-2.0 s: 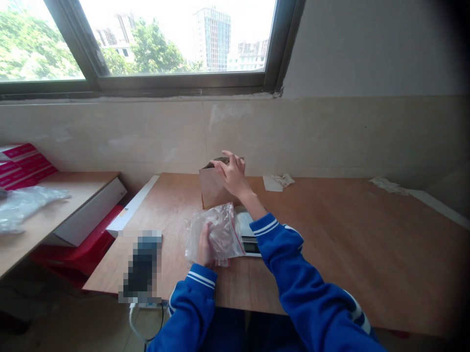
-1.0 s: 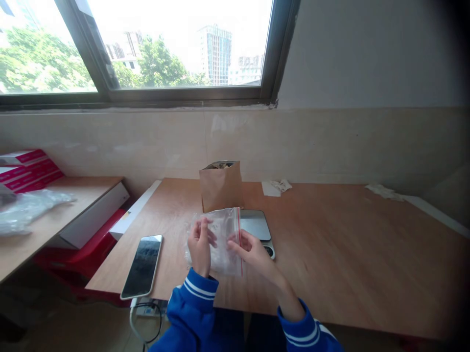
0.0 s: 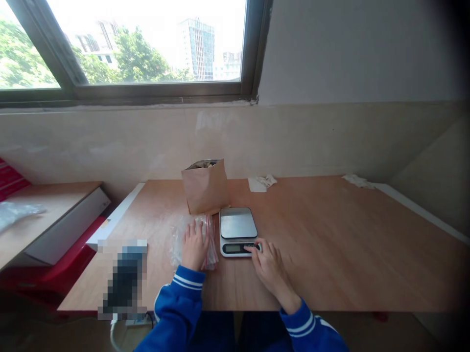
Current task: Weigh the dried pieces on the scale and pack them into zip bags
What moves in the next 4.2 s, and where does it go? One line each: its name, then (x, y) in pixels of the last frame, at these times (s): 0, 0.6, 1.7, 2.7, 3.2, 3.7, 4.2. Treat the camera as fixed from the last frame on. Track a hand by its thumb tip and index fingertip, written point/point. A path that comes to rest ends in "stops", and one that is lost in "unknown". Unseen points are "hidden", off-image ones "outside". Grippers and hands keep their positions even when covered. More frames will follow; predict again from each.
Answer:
left hand: (206, 234)/(203, 223) (199, 229)/(192, 221) (205, 160)/(203, 158) unknown
right hand: (254, 250)/(245, 246) (282, 248)/(273, 237) (305, 248)/(300, 243) stops

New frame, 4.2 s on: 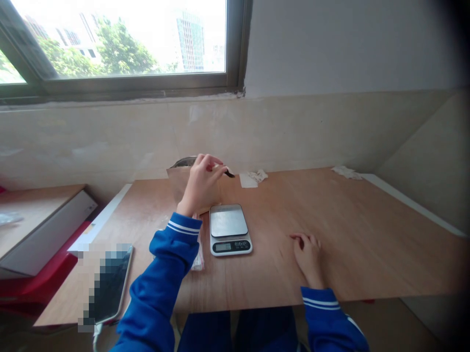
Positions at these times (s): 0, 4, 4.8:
dark curled dried peel: (225, 172) (233, 219) (233, 219)
left hand: (224, 171)/(221, 168) (197, 182)/(203, 178) unknown

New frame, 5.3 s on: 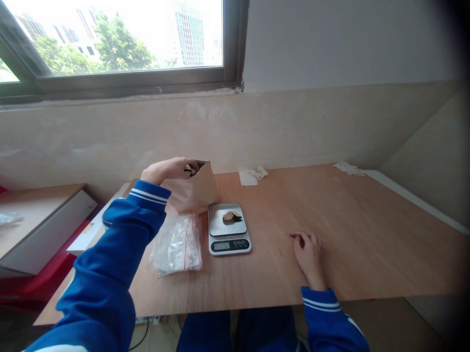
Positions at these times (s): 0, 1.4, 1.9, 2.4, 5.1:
pale curled dried peel: hidden (217, 221) (217, 224) (216, 223) (280, 237)
brown dried peel: hidden (227, 198) (220, 208) stops
left hand: (189, 175)/(198, 168) (224, 226)/(220, 218) (221, 227)/(219, 214) (190, 230)/(195, 223) unknown
right hand: (298, 238)/(291, 237) (229, 195)/(232, 195) (230, 203)/(229, 201) (267, 233)/(263, 226) (279, 240)/(282, 235)

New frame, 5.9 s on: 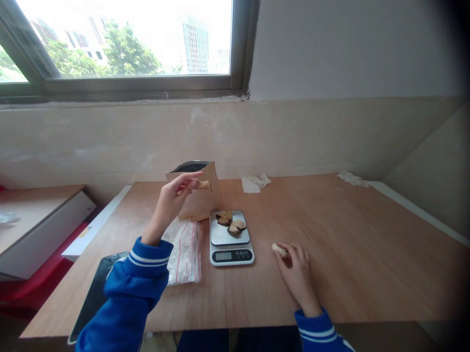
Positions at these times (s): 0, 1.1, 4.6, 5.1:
small dried peel: (203, 185) hidden (225, 236) (225, 236)
left hand: (197, 187)/(202, 177) (187, 193)/(188, 197) (197, 181)/(199, 184) (172, 222)/(177, 220)
right hand: (275, 250)/(277, 244) (180, 188)/(186, 190) (275, 258)/(270, 247) (277, 258)/(277, 247)

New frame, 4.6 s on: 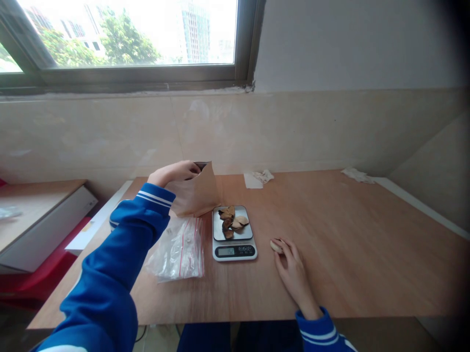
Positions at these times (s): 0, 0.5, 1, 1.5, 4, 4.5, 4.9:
clear zip bag with red seal: hidden hidden (182, 247) (189, 243) (195, 237) stops
brown dried peel: (226, 212) (226, 212) (226, 212) (226, 212) hidden (219, 209) (195, 225)
left hand: (199, 175)/(201, 178) (174, 216)/(179, 214) (183, 249)/(182, 237) (207, 261)/(202, 240) (180, 234)/(180, 223) stops
right hand: (277, 252)/(273, 241) (280, 252)/(279, 241) (258, 258)/(254, 251) (209, 250)/(203, 251) (215, 214)/(208, 208) (225, 208)/(224, 210) (190, 216)/(194, 211)

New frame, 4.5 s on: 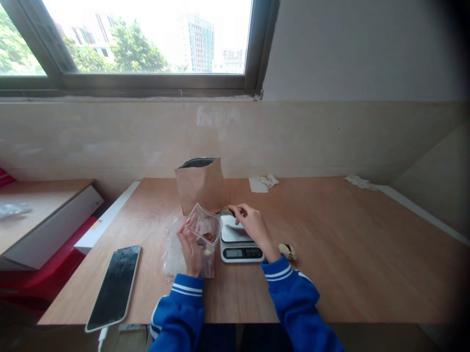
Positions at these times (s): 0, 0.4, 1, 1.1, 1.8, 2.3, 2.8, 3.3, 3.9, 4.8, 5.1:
clear zip bag with red seal: (203, 238) (205, 236) (211, 242) (217, 241) (239, 254) (245, 263) (246, 264) (244, 267) (246, 272) stops
brown dried peel: (228, 210) (206, 225) hidden hidden hidden hidden hidden hidden hidden hidden hidden
left hand: (189, 231)/(189, 222) (192, 231)/(189, 222) (194, 238)/(192, 229) (192, 238)/(192, 231) (212, 239)/(217, 237) (218, 255)/(223, 252) (218, 251)/(219, 250) (219, 258)/(221, 253) (222, 260)/(220, 258) (225, 263)/(224, 260) (225, 263)/(225, 259)
right hand: (235, 209)/(233, 212) (202, 216)/(205, 210) (221, 238)/(220, 231) (234, 232)/(227, 235) (265, 243)/(255, 240) (276, 254)/(262, 247) (277, 252)/(268, 255) (270, 258)/(264, 251) (271, 262)/(267, 260) (272, 261)/(266, 258) (266, 264)/(261, 257)

